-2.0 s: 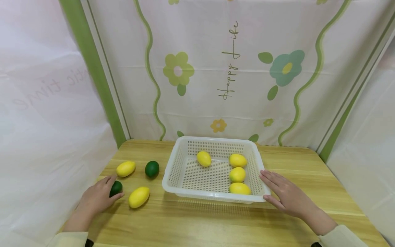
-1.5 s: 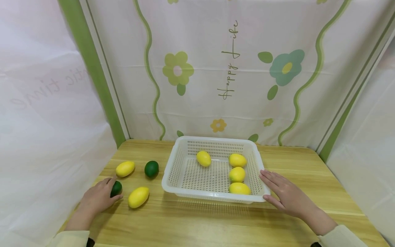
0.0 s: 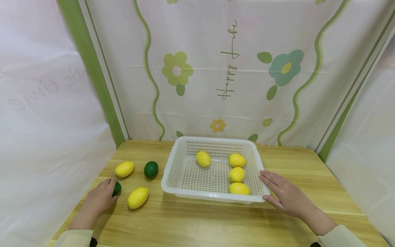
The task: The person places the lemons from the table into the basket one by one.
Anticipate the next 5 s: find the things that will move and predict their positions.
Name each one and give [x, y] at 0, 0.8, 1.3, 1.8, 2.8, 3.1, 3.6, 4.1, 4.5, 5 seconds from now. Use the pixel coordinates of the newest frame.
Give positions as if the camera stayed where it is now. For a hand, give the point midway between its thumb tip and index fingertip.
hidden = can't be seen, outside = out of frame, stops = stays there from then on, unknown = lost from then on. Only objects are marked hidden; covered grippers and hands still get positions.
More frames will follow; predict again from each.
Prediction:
dark green lime: [114, 189] [113, 189] [114, 186] [119, 180] [127, 171] [131, 168] [138, 165] [145, 161] [151, 160] [160, 161]
left hand: [115, 191] [114, 191] [115, 187] [118, 181] [125, 170] [129, 167] [136, 163] [145, 161] [151, 160] [159, 159]

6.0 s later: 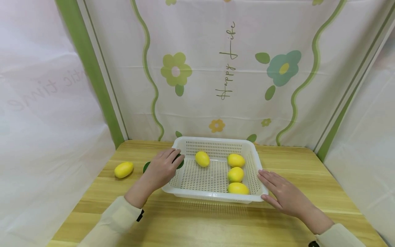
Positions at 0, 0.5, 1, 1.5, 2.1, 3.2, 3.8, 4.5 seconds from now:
dark green lime: [178, 162] [186, 161] [188, 164] [188, 167] [188, 170] [188, 176] [194, 178] [194, 178]
left hand: [178, 160] [185, 160] [188, 164] [189, 168] [190, 172] [190, 180] [189, 177] [185, 174]

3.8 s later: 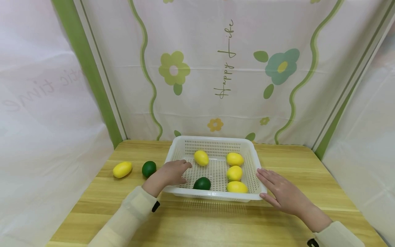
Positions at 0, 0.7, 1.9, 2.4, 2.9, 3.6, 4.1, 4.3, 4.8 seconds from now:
left hand: [188, 177] [184, 174] [162, 166] [150, 175] [145, 180] [142, 191] [142, 196] stops

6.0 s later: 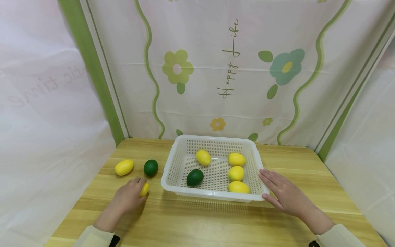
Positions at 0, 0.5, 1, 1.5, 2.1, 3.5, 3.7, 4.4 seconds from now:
yellow lemon: [141, 191] [144, 184] [147, 176] [149, 169] [153, 162] [174, 154] [177, 155] [183, 156]
left hand: [143, 191] [147, 183] [149, 175] [150, 168] [153, 160] [175, 156] [178, 156] [186, 158]

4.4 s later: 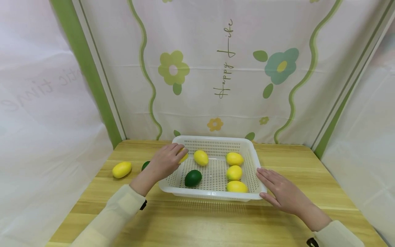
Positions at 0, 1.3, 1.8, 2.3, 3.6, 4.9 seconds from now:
yellow lemon: [181, 157] [188, 160] [188, 162] [187, 164] [193, 167] [193, 167]
left hand: [183, 159] [191, 163] [191, 166] [190, 168] [186, 164] [162, 154]

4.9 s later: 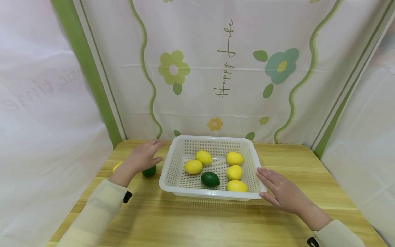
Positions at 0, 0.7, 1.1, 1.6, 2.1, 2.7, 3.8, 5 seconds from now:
left hand: [162, 153] [154, 156] [152, 161] [153, 164] stops

